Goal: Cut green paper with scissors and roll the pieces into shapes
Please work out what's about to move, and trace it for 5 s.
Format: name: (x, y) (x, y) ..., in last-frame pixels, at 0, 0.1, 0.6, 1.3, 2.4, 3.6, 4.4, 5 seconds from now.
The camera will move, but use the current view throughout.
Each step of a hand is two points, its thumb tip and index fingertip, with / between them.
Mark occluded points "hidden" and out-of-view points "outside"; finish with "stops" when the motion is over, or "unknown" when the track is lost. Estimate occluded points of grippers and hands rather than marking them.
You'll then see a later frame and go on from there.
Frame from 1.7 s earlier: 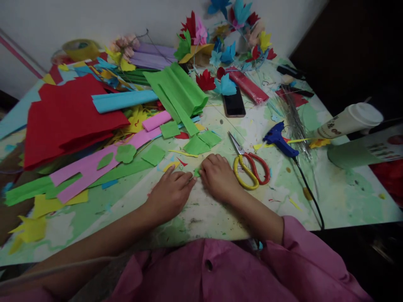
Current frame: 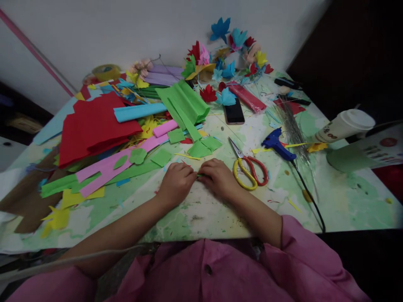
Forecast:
scissors with red and yellow handles: (246, 164) (246, 164) (246, 164) (246, 164) (246, 164) (246, 164) (241, 159) (252, 154)
small green paper piece: (198, 175) (198, 176) (198, 176) (198, 175) (198, 176) (202, 171) (196, 161) (182, 146)
left hand: (195, 177)/(196, 177) (195, 180)/(197, 177) (195, 189)/(196, 181) (195, 188)/(196, 182) (194, 188)/(197, 181) (199, 176)/(201, 175) (205, 161)/(199, 162) (185, 149)/(181, 150)
right hand: (198, 179)/(198, 176) (200, 178)/(198, 177) (203, 177)/(201, 179) (200, 173)/(202, 176) (201, 173)/(204, 175) (205, 177)/(202, 172) (240, 162)/(243, 159) (253, 167)/(260, 147)

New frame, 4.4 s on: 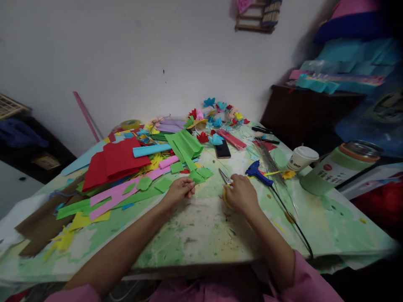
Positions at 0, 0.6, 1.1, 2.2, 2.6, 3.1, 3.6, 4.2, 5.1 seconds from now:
scissors with red and yellow handles: (229, 185) (237, 180) (208, 189) (206, 196) stops
small green paper piece: (191, 184) (181, 172) (181, 170) (186, 177) stops
left hand: (198, 183)/(194, 185) (183, 174)/(180, 176) (181, 172)/(179, 173) (190, 179)/(187, 178) (189, 178)/(188, 179) (189, 177)/(188, 177) (187, 179)/(185, 178) (184, 179)/(183, 179) (188, 180)/(185, 177)
right hand: (226, 185)/(229, 183) (236, 188)/(240, 173) (200, 192)/(203, 178) (198, 198)/(202, 184) (196, 199)/(202, 189) (198, 198)/(204, 193) (198, 198)/(204, 195) (200, 197)/(205, 195) (197, 199)/(203, 187)

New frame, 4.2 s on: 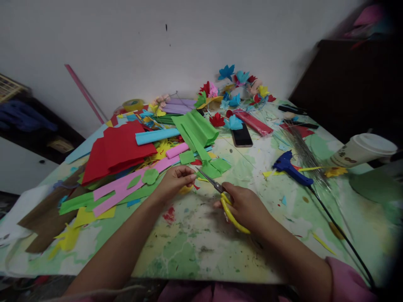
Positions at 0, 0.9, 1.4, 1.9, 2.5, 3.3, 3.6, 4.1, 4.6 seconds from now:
left hand: (197, 177)/(195, 177) (203, 180)/(198, 174) (204, 181)/(200, 176) (203, 179)/(200, 176) (201, 182)/(199, 179) (199, 177)/(197, 169) (198, 174)/(193, 169) (199, 176)/(194, 172) (200, 179)/(196, 173)
right hand: (217, 201)/(224, 197) (214, 204)/(221, 186) (214, 206)/(222, 193) (217, 205)/(223, 192) (219, 204)/(225, 196) (224, 195)/(226, 186) (221, 198)/(225, 188) (216, 203)/(223, 185) (216, 204)/(222, 184)

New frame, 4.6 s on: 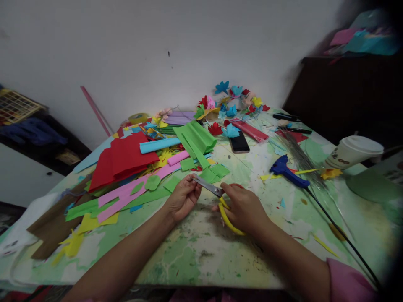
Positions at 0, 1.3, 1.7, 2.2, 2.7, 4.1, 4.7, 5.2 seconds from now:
left hand: (199, 182)/(195, 177) (200, 182)/(196, 178) (201, 180)/(198, 176) (202, 184)/(196, 177) (205, 185)/(198, 173) (196, 179)/(189, 160) (200, 183)/(195, 165) (201, 184)/(196, 165)
right hand: (215, 206)/(220, 188) (215, 206)/(220, 196) (221, 201)/(224, 190) (220, 206)/(222, 191) stops

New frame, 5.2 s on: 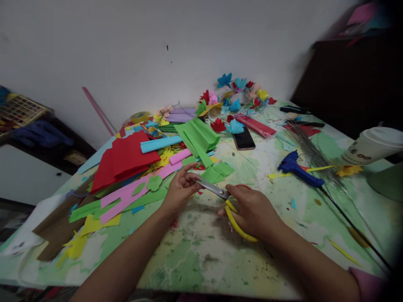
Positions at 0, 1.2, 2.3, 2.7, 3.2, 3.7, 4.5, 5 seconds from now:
scissors with red and yellow handles: (230, 200) (231, 199) (249, 178) (254, 181) (261, 190) stops
small green paper piece: (197, 182) (199, 183) (203, 180) (203, 185) (209, 191) (212, 193) (209, 189) (213, 192)
left hand: (203, 185)/(197, 164) (205, 187)/(199, 166) (204, 182)/(201, 169) (206, 185)/(203, 175) (212, 193)/(211, 185) (213, 197)/(214, 196) (209, 194)/(207, 196) (211, 196)/(210, 201)
right hand: (224, 208)/(225, 192) (223, 210)/(225, 191) (243, 183)/(249, 176) (255, 182)/(257, 169) (222, 183)/(225, 188) (214, 190)/(216, 194) (211, 192)/(219, 199) (214, 192)/(214, 192)

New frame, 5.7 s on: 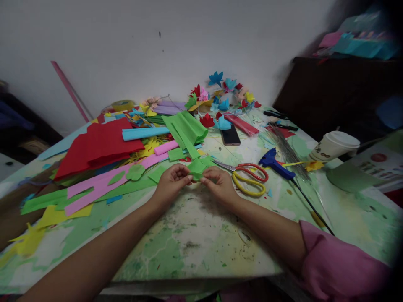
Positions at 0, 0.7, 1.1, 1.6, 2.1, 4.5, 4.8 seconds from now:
small green paper piece: (196, 176) (196, 178) (198, 177) (195, 178) (195, 177) (127, 172) (127, 172)
left hand: (196, 177)/(189, 173) (198, 181)/(194, 173) (198, 183)/(193, 172) (195, 174)/(192, 180) (192, 173)/(191, 177) (125, 163)/(127, 163) (102, 154)/(107, 152)
right hand: (200, 178)/(200, 183) (198, 178)/(206, 185) (200, 175)/(204, 181) (195, 186)/(199, 177) (202, 178)/(204, 172) unknown

